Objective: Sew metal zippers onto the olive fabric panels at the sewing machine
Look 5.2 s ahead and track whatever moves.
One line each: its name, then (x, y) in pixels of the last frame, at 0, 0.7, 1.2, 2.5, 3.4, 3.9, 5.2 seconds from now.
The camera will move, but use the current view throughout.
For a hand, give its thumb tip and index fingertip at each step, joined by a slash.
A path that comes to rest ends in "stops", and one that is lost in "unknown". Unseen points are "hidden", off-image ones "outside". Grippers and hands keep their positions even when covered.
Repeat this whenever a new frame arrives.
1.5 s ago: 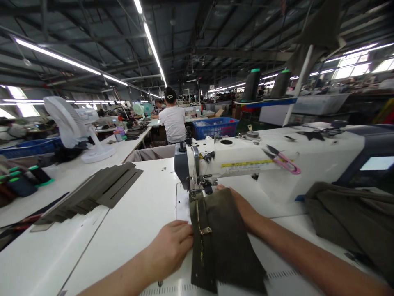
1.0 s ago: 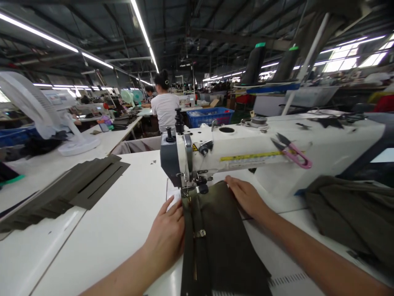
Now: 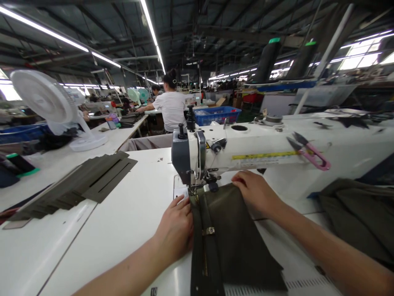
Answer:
olive fabric panel with zipper and slotted trim: (229, 238) (230, 234) (227, 244) (223, 226) (225, 221) (221, 205) (215, 200)
left hand: (195, 228)/(200, 221) (193, 228)/(198, 223) (190, 215)/(198, 206) (192, 209)/(199, 205) (191, 231)/(201, 226) (192, 213)/(201, 208) (187, 220)/(200, 205)
right hand: (234, 183)/(231, 186) (229, 181)/(231, 183) (206, 213)/(197, 200) (203, 206)/(196, 197) (210, 254)/(199, 245) (206, 223)/(197, 222) (201, 187)/(203, 191)

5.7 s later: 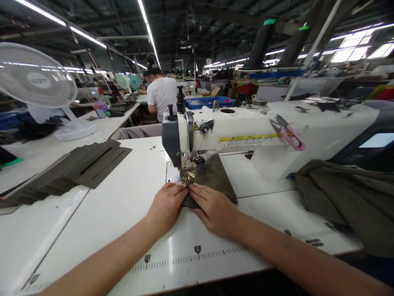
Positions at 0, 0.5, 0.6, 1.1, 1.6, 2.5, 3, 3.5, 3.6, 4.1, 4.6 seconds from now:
olive fabric panel with zipper and slotted trim: (208, 179) (208, 177) (208, 176) (208, 177) (209, 173) (205, 172) (204, 171) (204, 172) (204, 171) (199, 173) (217, 187)
left hand: (182, 197)/(191, 192) (182, 193)/(189, 188) (179, 195)/(188, 186) (183, 194)/(184, 195) (182, 186)/(183, 189) (183, 183)/(185, 185) (183, 181)/(184, 182) (183, 183)/(183, 183) (182, 183)/(183, 183) (180, 184)/(181, 185) (202, 198)/(211, 195)
right hand: (194, 209)/(189, 192) (195, 196)/(187, 186) (193, 191)/(187, 188) (194, 196)/(188, 190) (194, 188)/(187, 183) (192, 186)/(185, 181) (191, 183)/(186, 180) (191, 182)/(186, 179) (191, 182)/(185, 180) (213, 177)/(208, 174) (203, 234)/(201, 238)

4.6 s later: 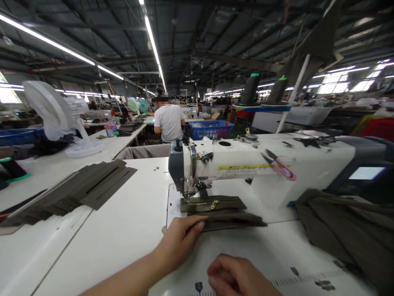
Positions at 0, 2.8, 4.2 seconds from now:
olive fabric panel with zipper and slotted trim: (219, 214) (223, 226) (218, 223)
left hand: (204, 224)/(213, 222) (185, 220)/(187, 211) (184, 208)/(187, 211)
right hand: (205, 266)/(203, 271) (216, 191)/(217, 194) (196, 207)/(188, 206)

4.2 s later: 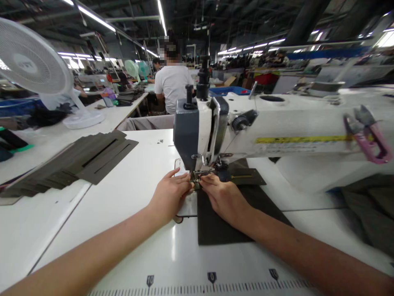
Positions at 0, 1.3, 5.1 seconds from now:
left hand: (192, 189)/(196, 191) (190, 185)/(193, 189) outside/(208, 255)

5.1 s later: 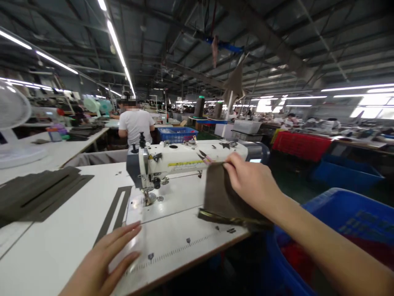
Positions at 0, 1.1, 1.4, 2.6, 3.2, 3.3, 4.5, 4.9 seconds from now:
olive fabric panel with gold zipper: (229, 197) (177, 236) (178, 233) (213, 204) (183, 235) (182, 232) (178, 232) (178, 233)
olive slotted strip: (114, 215) (114, 215) (114, 215) (114, 215) (114, 215) (114, 215) (114, 215) (112, 240)
left hand: (141, 259)/(146, 231) (156, 236)/(162, 237) (160, 240)/(156, 247) (177, 198)/(179, 204) (161, 268)/(156, 215) (162, 262)/(156, 212) (159, 266)/(160, 255) outside/(118, 245)
right hand: (228, 166)/(227, 165) (184, 201)/(184, 205) (183, 200)/(182, 202) unknown

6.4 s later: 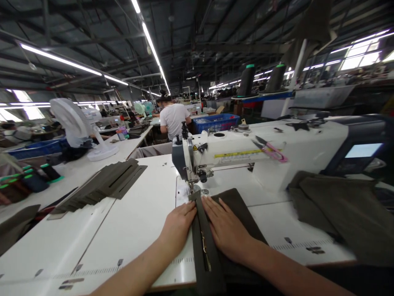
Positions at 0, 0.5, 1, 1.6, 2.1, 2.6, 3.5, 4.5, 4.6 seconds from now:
olive fabric panel with gold zipper: (229, 235) (229, 227) (230, 234) (224, 229) (220, 214) (220, 219) (217, 210) (219, 205) (219, 204)
olive slotted strip: (204, 243) (198, 229) (203, 235) (202, 232) (201, 219) (203, 225) (200, 214) (197, 205) (197, 203)
left hand: (192, 216)/(200, 210) (191, 216)/(200, 206) (192, 217)/(201, 211) (194, 214)/(201, 209) (193, 203)/(198, 199) (194, 203)/(199, 199) (192, 199)/(197, 199) (191, 209)/(197, 205) (191, 207)/(197, 203)
right hand: (208, 222)/(199, 203) (203, 219)/(196, 200) (208, 222)/(200, 203) (210, 221)/(197, 204) (206, 210)/(196, 195) (206, 208)/(197, 193) (204, 207)/(196, 193) (202, 235)/(195, 232) (201, 231)/(195, 231)

